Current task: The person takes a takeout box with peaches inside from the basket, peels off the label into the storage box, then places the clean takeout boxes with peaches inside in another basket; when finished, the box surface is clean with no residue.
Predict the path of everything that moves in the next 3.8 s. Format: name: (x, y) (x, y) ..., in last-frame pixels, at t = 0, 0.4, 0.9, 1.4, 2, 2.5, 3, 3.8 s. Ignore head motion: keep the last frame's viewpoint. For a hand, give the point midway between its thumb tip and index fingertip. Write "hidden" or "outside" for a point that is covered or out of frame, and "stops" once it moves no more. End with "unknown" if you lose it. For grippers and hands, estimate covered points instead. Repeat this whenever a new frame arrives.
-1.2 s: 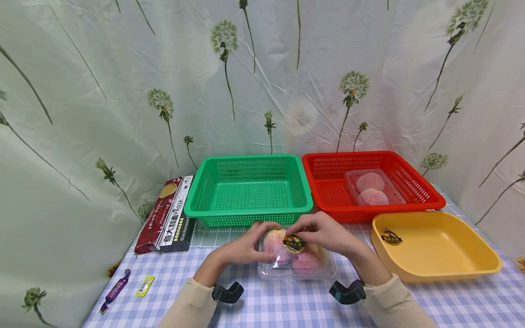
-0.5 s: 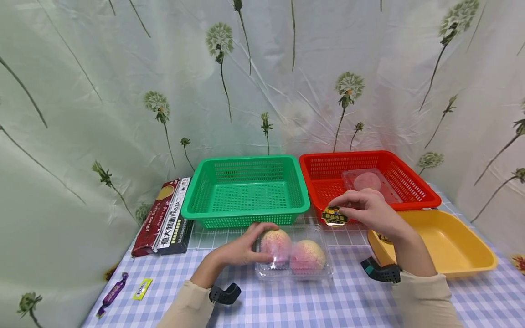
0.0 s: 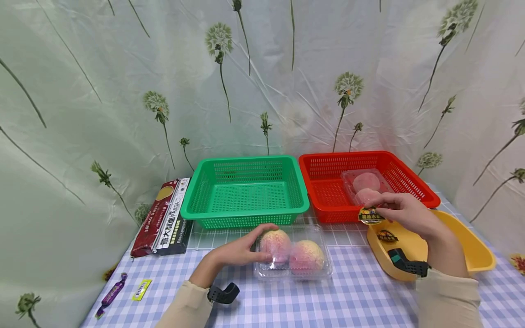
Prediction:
clear plastic box of peaches: (292, 254) (292, 254) (292, 254) (292, 254) (292, 254) (292, 254) (297, 257) (306, 263)
black and gold fruit label: (371, 215) (391, 220) (404, 227) (408, 235) stops
left hand: (273, 243) (273, 243) (273, 243) (273, 244) (273, 238) (273, 230) (276, 235) (283, 238)
right hand: (370, 210) (392, 217) (403, 225) (410, 233) (420, 224) (450, 200) (430, 195) (426, 197)

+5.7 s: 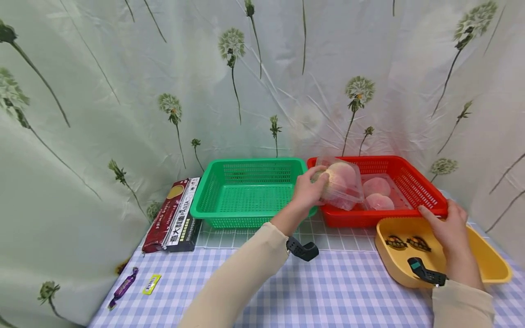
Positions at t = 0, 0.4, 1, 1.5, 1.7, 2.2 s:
clear plastic box of peaches: (340, 183) (349, 186) (352, 190) stops
left hand: (327, 171) (342, 174) (343, 191) (342, 184) (342, 186) (329, 191)
right hand: (437, 203) (438, 203) (438, 202) (436, 202) (436, 202) (412, 191)

